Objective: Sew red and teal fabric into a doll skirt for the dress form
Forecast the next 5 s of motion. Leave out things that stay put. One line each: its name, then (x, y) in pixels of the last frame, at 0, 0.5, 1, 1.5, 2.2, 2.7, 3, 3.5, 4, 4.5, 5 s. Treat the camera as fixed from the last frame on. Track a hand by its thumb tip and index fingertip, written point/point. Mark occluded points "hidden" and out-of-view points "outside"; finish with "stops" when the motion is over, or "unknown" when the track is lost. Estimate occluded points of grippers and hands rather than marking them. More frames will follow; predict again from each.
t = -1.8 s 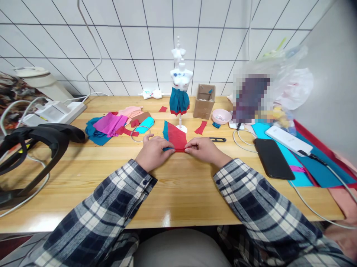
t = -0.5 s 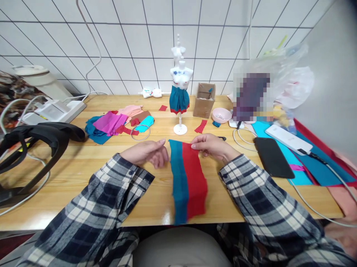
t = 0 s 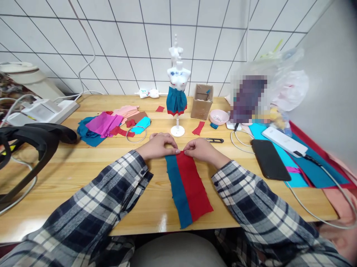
red and teal fabric strip: (187, 187) (187, 184) (186, 184) (184, 182) (185, 182) (185, 183) (184, 181) (184, 179) (173, 148) (171, 142) (172, 143)
left hand: (182, 153)/(178, 151) (174, 152)/(175, 152) (174, 152)/(175, 152) (172, 151)/(174, 151) (173, 155)/(176, 157) (175, 156)/(175, 158) (178, 146)/(177, 142) (176, 150)/(175, 153) unknown
right hand: (186, 152)/(185, 154) (185, 151)/(183, 145) (188, 150)/(186, 150) (191, 150)/(187, 150) (194, 149)/(188, 145) (191, 150)/(190, 151) (187, 147)/(187, 147) (186, 150)/(184, 143) (188, 142)/(186, 142) (183, 149)/(182, 150) (186, 154)/(184, 154)

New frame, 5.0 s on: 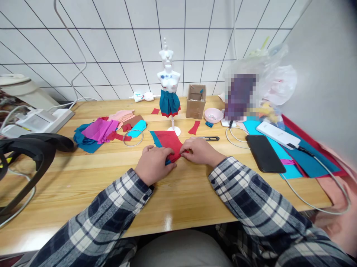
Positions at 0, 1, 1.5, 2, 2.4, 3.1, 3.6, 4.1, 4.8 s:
red and teal fabric strip: (168, 144) (170, 144) (171, 143) (171, 142) (170, 143) (169, 143) (174, 147) (177, 174) (175, 173)
left hand: (175, 163)/(173, 158) (170, 158)/(171, 159) (173, 159)/(170, 163) (171, 159)/(171, 161) (175, 160)/(175, 152) (171, 153)/(171, 154) (176, 156)/(175, 150) (153, 138)/(156, 143) (172, 149)/(171, 149)
right hand: (183, 154)/(181, 155) (184, 155)/(184, 154) (183, 154)/(183, 154) (185, 152)/(185, 151) (185, 153)/(184, 155) (180, 153)/(177, 148) (186, 148)/(186, 148) (185, 150)/(184, 150) (184, 148)/(181, 149)

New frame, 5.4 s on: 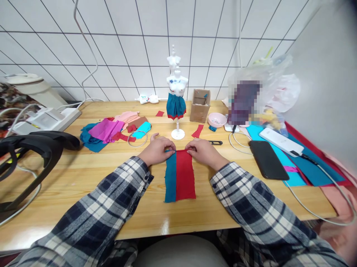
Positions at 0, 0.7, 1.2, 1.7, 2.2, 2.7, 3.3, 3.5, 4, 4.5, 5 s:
red and teal fabric strip: (180, 175) (181, 176) (181, 176) (181, 175) (180, 175) (182, 176) (178, 172) (179, 168) (175, 147) (176, 143) (177, 142)
left hand: (173, 152)/(174, 151) (170, 153)/(174, 152) (172, 155)/(174, 157) (175, 155)/(174, 156) (176, 154)/(176, 154) (179, 151)/(177, 150) (179, 150)/(177, 151) (178, 152)/(177, 144) (171, 144)/(167, 138) (176, 158)/(175, 160) (175, 158)/(175, 159)
right hand: (190, 150)/(186, 151) (191, 150)/(187, 152) (193, 153)/(190, 155) (189, 148)/(187, 148) (191, 149)/(189, 149) (186, 151)/(188, 151) (183, 151)/(182, 149) (184, 147)/(183, 147) (183, 153)/(184, 154) (187, 156)/(185, 154) (188, 155)/(187, 155)

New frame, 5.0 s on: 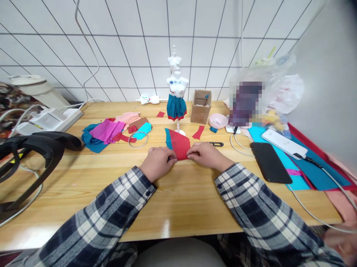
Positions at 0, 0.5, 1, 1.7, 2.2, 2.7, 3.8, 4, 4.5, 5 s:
red and teal fabric strip: (178, 144) (179, 145) (179, 146) (180, 146) (180, 145) (181, 144) (181, 169) (177, 171) (179, 176) (182, 177)
left hand: (176, 159)/(175, 161) (175, 159)/(175, 161) (174, 158)/(175, 160) (180, 160)/(178, 163) (179, 160)/(179, 159) (177, 156)/(177, 157) (169, 140)/(170, 144) (180, 151)/(179, 139) (177, 155)/(177, 155) (175, 156)/(177, 156)

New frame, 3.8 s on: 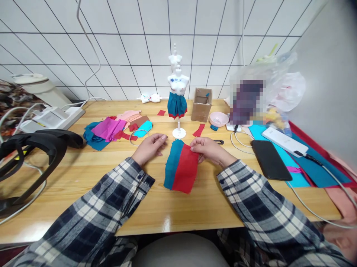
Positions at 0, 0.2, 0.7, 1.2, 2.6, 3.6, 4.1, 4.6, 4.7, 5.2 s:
red and teal fabric strip: (182, 166) (177, 169) (179, 173) (182, 174) (182, 172) (176, 149) stops
thin roll of white tape: (139, 138) (139, 138) (139, 138) (139, 138) (139, 138) (174, 140) (169, 145) (168, 146) (168, 147) (168, 150)
left hand: (169, 138)/(170, 141) (180, 148)/(179, 137) (178, 153)/(177, 152) (176, 153)/(178, 154) (172, 151)/(178, 148) (168, 152)/(170, 151) (174, 158)/(179, 154) (172, 157)/(175, 156) (172, 157)/(175, 157) (171, 154)/(172, 157)
right hand: (190, 152)/(191, 149) (188, 154)/(187, 154) (189, 152)/(186, 152) (191, 152)/(188, 152) (191, 152)/(190, 151) (185, 149)/(184, 140) (180, 153)/(179, 146) (180, 151)/(181, 145) (180, 150)/(179, 143) (177, 156)/(174, 158)

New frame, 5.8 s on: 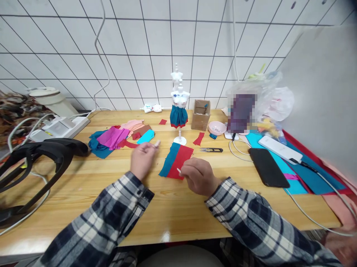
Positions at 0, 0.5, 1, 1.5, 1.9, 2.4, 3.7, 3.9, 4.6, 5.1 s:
thin roll of white tape: (152, 147) (139, 148) (138, 152) stops
small piece of white tape: (179, 171) (177, 164) (178, 169) (179, 163) (179, 158) (179, 159) (177, 163) stops
left hand: (156, 148)/(157, 152) (147, 149)/(139, 146) (176, 162)/(175, 167) (178, 161)/(180, 167) (180, 161)/(180, 166) (177, 157)/(182, 163) (178, 165)/(176, 169) (178, 165)/(176, 169) (179, 164)/(180, 167) (178, 165)/(179, 169)
right hand: (182, 171)/(177, 175) (178, 162)/(181, 164) (178, 167)/(182, 167) (179, 162)/(182, 163) (181, 160)/(182, 157) (182, 159)/(181, 160) (180, 164)/(177, 165) (180, 165)/(177, 166) (181, 163)/(180, 163) (182, 164)/(180, 165)

